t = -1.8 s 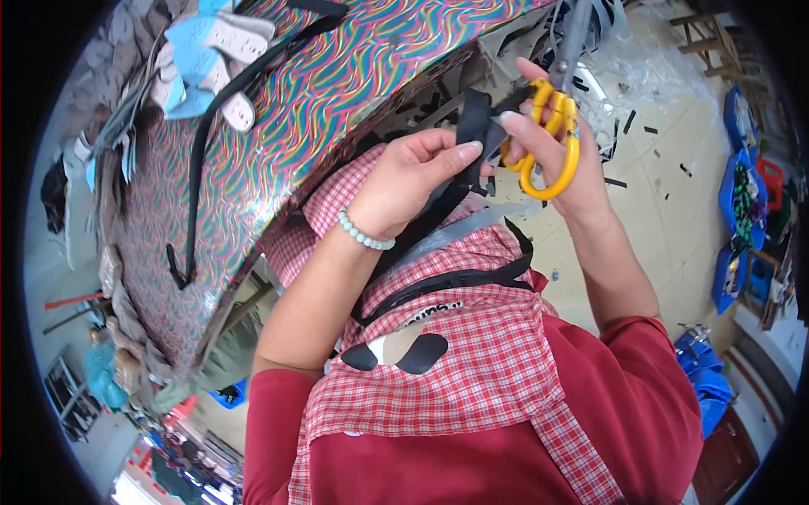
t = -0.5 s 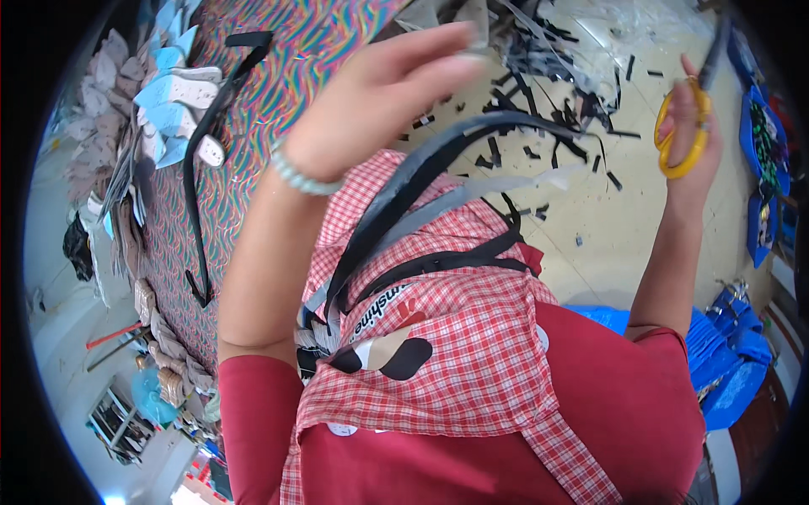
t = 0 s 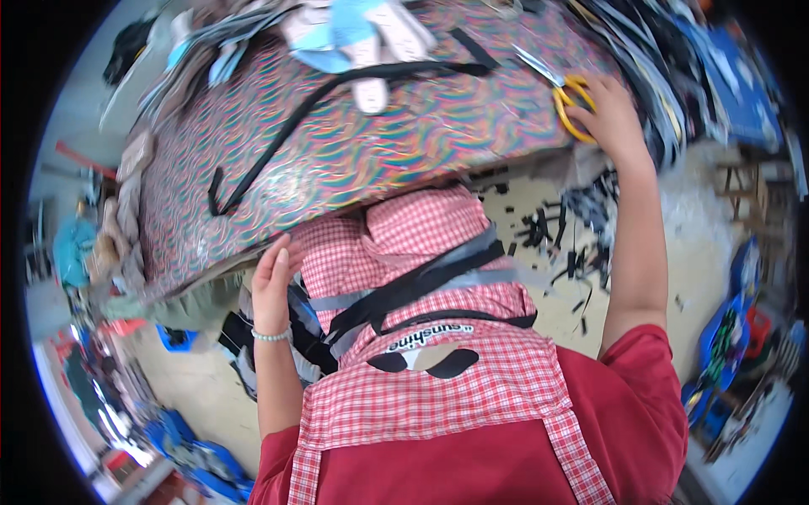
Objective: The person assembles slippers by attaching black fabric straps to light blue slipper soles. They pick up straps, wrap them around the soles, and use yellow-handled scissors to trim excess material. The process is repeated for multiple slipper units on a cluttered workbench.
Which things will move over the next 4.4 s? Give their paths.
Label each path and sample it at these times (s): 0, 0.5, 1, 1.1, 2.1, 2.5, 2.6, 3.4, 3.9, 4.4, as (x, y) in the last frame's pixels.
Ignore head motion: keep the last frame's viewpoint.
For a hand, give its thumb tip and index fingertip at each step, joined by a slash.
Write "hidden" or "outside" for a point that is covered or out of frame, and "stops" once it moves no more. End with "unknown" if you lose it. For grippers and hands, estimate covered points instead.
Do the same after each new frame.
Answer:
long black fabric strap: (331, 83) (277, 152) (268, 294) (274, 290) (361, 225) (370, 222) (364, 223) (359, 203) (361, 220) (304, 199)
blue and pink insole: hidden hidden hidden hidden (286, 105) (260, 183) (264, 176) (278, 220) (279, 223) (222, 233)
blue and pink insole: hidden hidden hidden hidden (298, 99) (284, 118) stops
left hand: (284, 253)/(289, 237) (284, 184)/(324, 161) (128, 293)/(127, 279) (129, 268)/(138, 252) (283, 157)/(280, 124) (272, 230)/(256, 207) (266, 195)/(247, 180) (272, 201)/(279, 190) (280, 208)/(278, 189) (199, 215)/(233, 173)
right hand: (568, 101)/(571, 70) (365, 179)/(355, 166) (432, 315)/(421, 295) (367, 310)/(337, 259) (340, 144)/(326, 137) (374, 179)/(355, 174) (338, 199)/(331, 196) (304, 189)/(304, 180) (301, 200)/(298, 188) (299, 217)/(295, 217)

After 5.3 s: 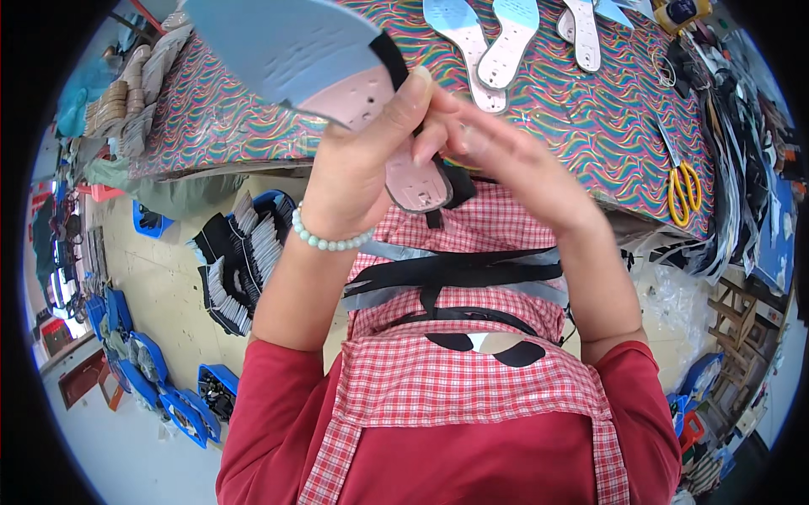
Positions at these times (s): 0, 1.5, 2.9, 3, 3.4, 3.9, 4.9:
long black fabric strap: (423, 126) (364, 133) (389, 98) (383, 87) (334, 95) (306, 53) (377, 16)
blue and pink insole: (348, 95) (233, 144) (418, 170) (418, 164) (404, 180) (384, 181) (404, 121)
left hand: (412, 81)/(462, 113) (265, 94)/(329, 97) (414, 137)/(424, 103) (428, 129)/(432, 96) (356, 121)/(424, 130) (395, 153)/(417, 159) (406, 114)/(432, 108)
right hand: (479, 127)/(454, 97) (389, 131)/(377, 99) (453, 164)/(458, 149) (439, 164)/(449, 148) (445, 205)/(456, 193) (471, 200)/(456, 199) (674, 197)/(683, 164)

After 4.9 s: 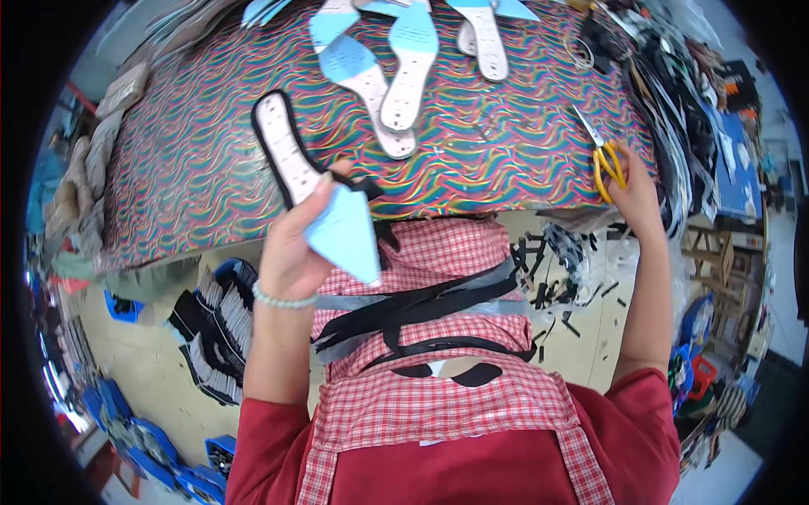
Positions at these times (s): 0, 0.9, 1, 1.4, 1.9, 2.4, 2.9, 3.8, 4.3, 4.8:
yellow-handled scissors: (603, 154) (566, 132) (586, 122) stops
long black fabric strap: (271, 93) (246, 131) (300, 123) (335, 303) (200, 171) (206, 175) stops
blue and pink insole: (316, 196) (309, 208) (370, 196) (331, 302) (174, 174) (186, 189) stops
blue and pink insole: (410, 66) (410, 66) (410, 66) (410, 66) (410, 66) (415, 38) (313, 175) (310, 224) (84, 289) (151, 349)
black fabric strap: hidden hidden hidden (446, 226) (346, 206) (378, 228) (419, 246) (384, 213) (188, 254) (224, 246)
left hand: (319, 184)/(344, 168) (371, 189)/(384, 174) (403, 199)/(410, 177) (275, 208)/(357, 123) (228, 209)/(229, 189) (432, 81)/(407, 53) (307, 209)/(289, 177) (334, 204)/(332, 164) unknown
right hand: (614, 180)/(617, 144) (555, 172)/(556, 142) (504, 193)/(491, 183) (399, 256)/(396, 263) (381, 170)/(399, 166) (378, 170)/(378, 156) (427, 181)/(416, 174) (367, 194)/(370, 175) (381, 338)/(358, 313) (246, 216)/(224, 158)

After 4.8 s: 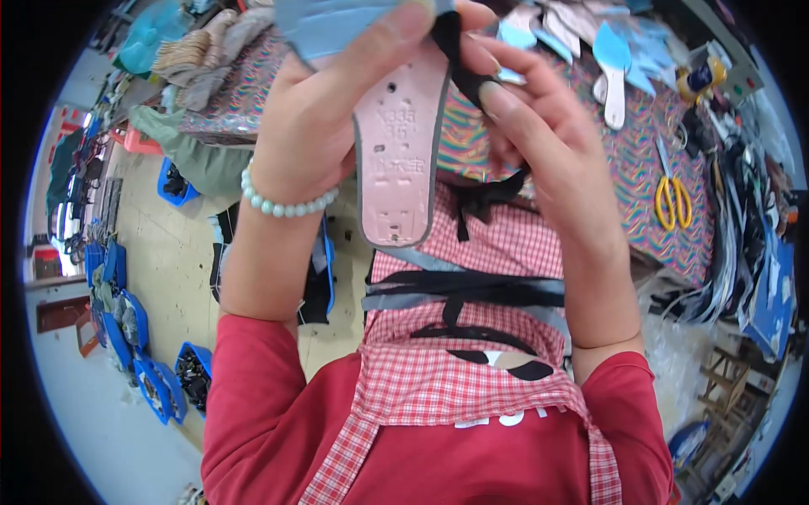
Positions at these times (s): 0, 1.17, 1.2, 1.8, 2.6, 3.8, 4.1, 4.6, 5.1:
blue and pink insole: (392, 88) (491, 128) (492, 125) (503, 127) (483, 123) (500, 162) (522, 159) (502, 146) (439, 115)
black fabric strap: (474, 88) (497, 165) (503, 158) (506, 165) (536, 141) (454, 86) (520, 126) (478, 91) (441, 117)
left hand: outside/(454, 10) (486, 111)/(497, 103) (492, 109)/(498, 103) (500, 120)/(528, 140) (478, 155)/(485, 156) (489, 124)/(515, 137) (527, 146)/(535, 147) (516, 153)/(527, 138) (418, 117)/(441, 115)
right hand: (501, 83)/(465, 54) (495, 210)/(495, 202) (497, 203)/(503, 198) (534, 138)/(523, 121) (539, 168)/(537, 150) (512, 201)/(522, 191) (522, 195)/(528, 194) (511, 194)/(508, 195) (670, 204)/(680, 187)

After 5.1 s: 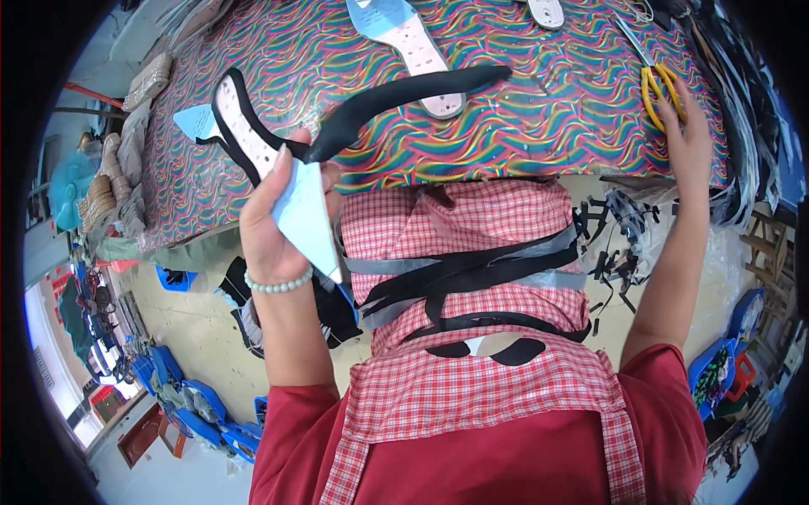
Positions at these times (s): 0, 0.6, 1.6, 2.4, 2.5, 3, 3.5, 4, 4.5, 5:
yellow-handled scissors: (656, 78) (519, 261) (626, 106) stops
blue and pink insole: (278, 177) (371, 159) (391, 201) hidden hidden hidden hidden (192, 159) stops
black fabric strap: (310, 145) (365, 112) (382, 170) hidden hidden hidden hidden (216, 153) stops
black strap with glossy backing: (461, 269) (461, 269) (461, 269) (461, 269) (461, 269) (370, 290) (366, 308) (330, 317) (267, 314) (310, 272)
short black strap offcut: hidden hidden (454, 126) (630, 231) (637, 262) hidden hidden hidden hidden hidden
left hand: (284, 165)/(312, 138) (359, 150)/(404, 130) (211, 180)/(302, 61) (282, 232)/(281, 220) (321, 282)/(320, 271) (333, 312)/(328, 305) (325, 331)/(336, 331) (225, 324)/(223, 312) (196, 328)/(194, 294) (246, 323)/(260, 297)
right hand: (661, 99)/(666, 74) (499, 293)/(500, 201) (460, 202)/(464, 199) (627, 235)/(626, 214) (659, 247)/(662, 226) (378, 301)/(371, 286) (362, 317)/(361, 307) (453, 338)/(450, 329) (369, 310)/(343, 272) (292, 299)/(292, 292)

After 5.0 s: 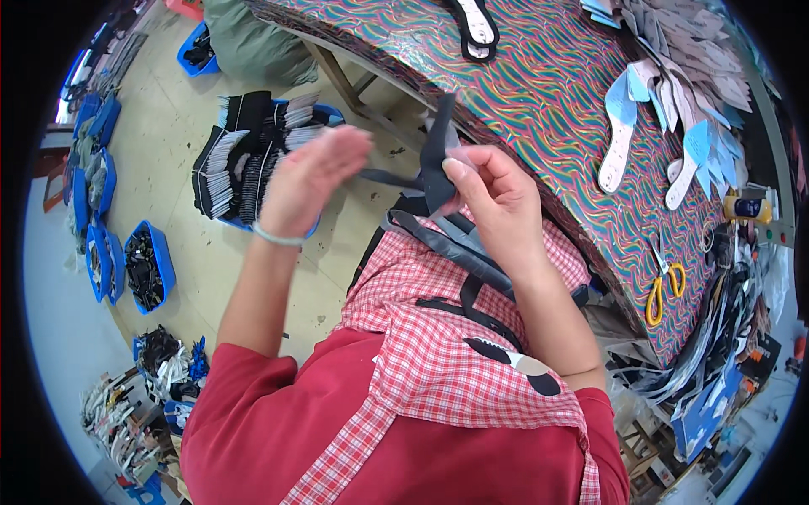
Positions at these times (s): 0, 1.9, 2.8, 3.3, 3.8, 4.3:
black strap with glossy backing: (436, 164) (336, 196) (568, 222) (582, 218) (583, 232) (576, 233)
clear plastic backing strip: (453, 149) (596, 376) hidden hidden hidden hidden
left hand: (318, 132)/(349, 130) (154, 64)/(149, 71) (567, 217)/(579, 207) (563, 223)/(586, 203) (567, 228)/(590, 214) (562, 229)/(582, 217)
right hand: (450, 166)/(442, 161) (598, 461)/(601, 457) (594, 221)/(589, 195) (586, 224)/(587, 219) (589, 240)/(593, 230) (588, 240)/(588, 234)

